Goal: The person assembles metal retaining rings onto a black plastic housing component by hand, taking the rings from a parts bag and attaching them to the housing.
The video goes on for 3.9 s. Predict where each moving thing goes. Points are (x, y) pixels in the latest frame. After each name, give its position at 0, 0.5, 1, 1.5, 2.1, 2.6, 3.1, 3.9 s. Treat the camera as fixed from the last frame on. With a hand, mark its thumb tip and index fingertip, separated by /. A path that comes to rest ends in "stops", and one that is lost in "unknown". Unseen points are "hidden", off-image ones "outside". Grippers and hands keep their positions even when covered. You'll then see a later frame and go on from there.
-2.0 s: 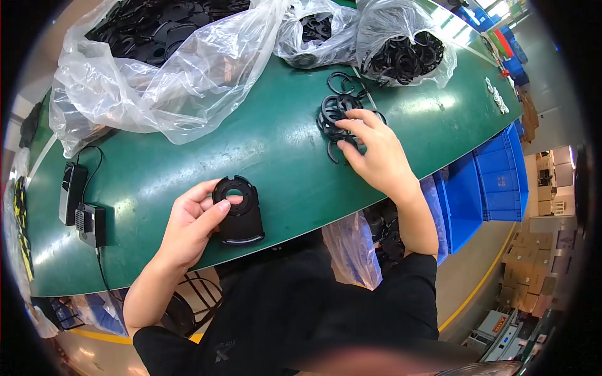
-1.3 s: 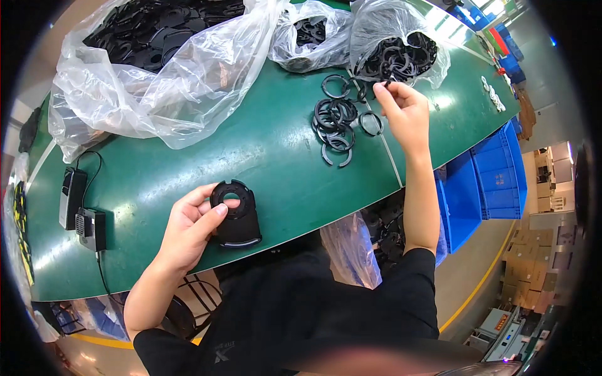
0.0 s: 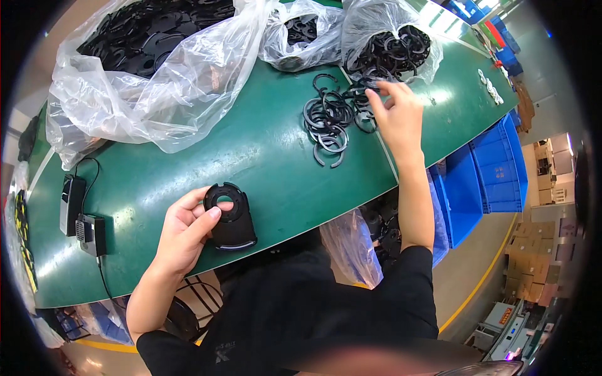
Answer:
black plastic housing: (230, 217) (229, 217) (228, 217) (229, 219) (229, 216) (230, 216) (223, 200) (225, 203)
right hand: (367, 96)/(377, 86) (372, 98)/(376, 95) (356, 117)/(358, 111) (366, 102)/(373, 82) (366, 103)/(368, 94) (380, 94)/(381, 91) (272, 191)/(283, 186) (277, 183)/(270, 148)

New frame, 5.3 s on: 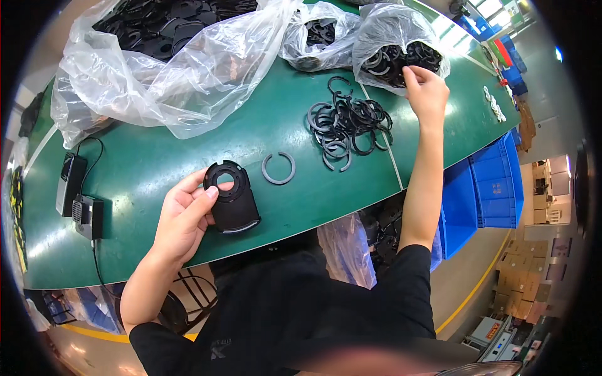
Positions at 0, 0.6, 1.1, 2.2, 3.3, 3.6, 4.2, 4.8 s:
black plastic housing: (232, 196) (234, 196) (235, 190) (235, 199) (236, 201) (228, 185) (227, 182) (233, 189)
C-shaped retaining ring: (278, 168) (278, 168) (273, 161) (224, 183) (230, 180) (219, 172) (220, 171) (228, 177)
left hand: (214, 187)/(222, 168) (217, 186)/(228, 168) (217, 183)/(228, 163) (224, 185)/(238, 167) (222, 184)/(235, 170) (222, 189)/(222, 164) (221, 191)/(222, 167) (226, 198)/(229, 171)
right hand: (405, 68)/(409, 69) (308, 157)/(311, 137) (281, 174)/(275, 136) (242, 191)/(227, 154) (237, 177)/(233, 157) (242, 183)/(228, 146) (245, 181)/(247, 164) (250, 186)/(250, 172)

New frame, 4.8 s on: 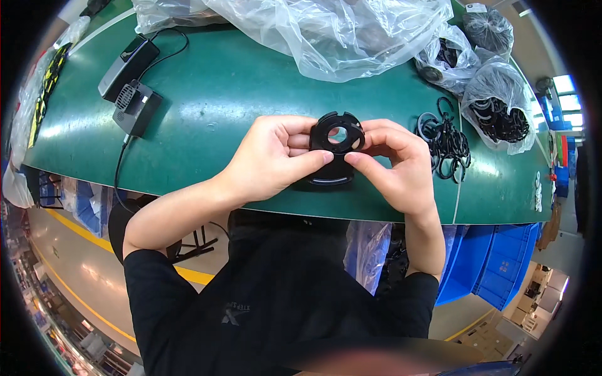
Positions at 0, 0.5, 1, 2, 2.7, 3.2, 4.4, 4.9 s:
black plastic housing: (335, 149) (332, 142) (334, 143) (342, 152) (339, 152) (334, 162) (327, 174) (327, 178)
C-shaped retaining ring: (340, 135) (337, 130) (337, 129) (346, 145) (341, 144) (336, 149) (327, 155) (328, 158)
left hand: (328, 155)/(338, 130) (325, 150)/(335, 126) (327, 150)/(337, 124) (327, 159)/(342, 136) (322, 162)/(336, 137) (329, 161)/(344, 121) (324, 152)/(329, 142) (321, 149)/(328, 142)
right hand: (351, 156)/(359, 142) (348, 149)/(359, 131) (349, 151)/(362, 104) (353, 170)/(359, 156) (350, 159)/(368, 127) (357, 156)/(356, 139) (342, 159)/(339, 145) (340, 159)/(336, 148)

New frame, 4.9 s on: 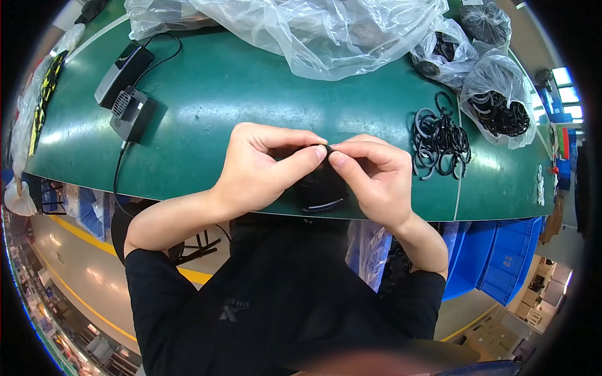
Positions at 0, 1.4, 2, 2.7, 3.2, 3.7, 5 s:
black plastic housing: (323, 180) (339, 161) (373, 255) hidden hidden hidden hidden
black plastic housing: hidden hidden hidden hidden hidden outside (325, 108)
C-shaped retaining ring: (323, 160) (339, 144) hidden hidden hidden hidden hidden
left hand: (316, 151)/(323, 144) (324, 157)/(338, 143) (300, 174)/(317, 141) (299, 158)/(312, 131) (325, 192)/(341, 180) (324, 186)/(340, 170) (320, 85)/(328, 75)
right hand: (335, 160)/(331, 150) (342, 158)/(336, 141) (389, 245)/(388, 235) (402, 261)/(408, 261) (453, 132)/(454, 112) outside (441, 51)/(440, 46)

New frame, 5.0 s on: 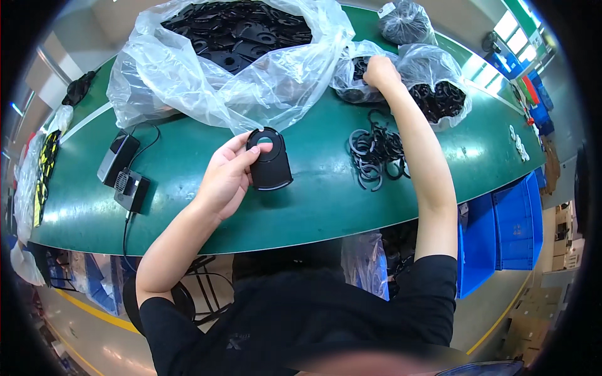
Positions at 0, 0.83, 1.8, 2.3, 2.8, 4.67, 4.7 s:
black plastic housing: (269, 160) (278, 163) (279, 188) stops
black round insert ring: hidden (303, 143) (279, 175) stops
left hand: (259, 144)/(266, 134) (260, 156)/(273, 140) (272, 177)/(281, 163) (271, 174)/(279, 164) stops
right hand: (369, 73)/(369, 68) (320, 131)/(317, 133) (295, 168)/(295, 159) (368, 116)/(378, 115) (372, 103)/(378, 102) (312, 185)/(313, 150) (312, 185)/(312, 150)

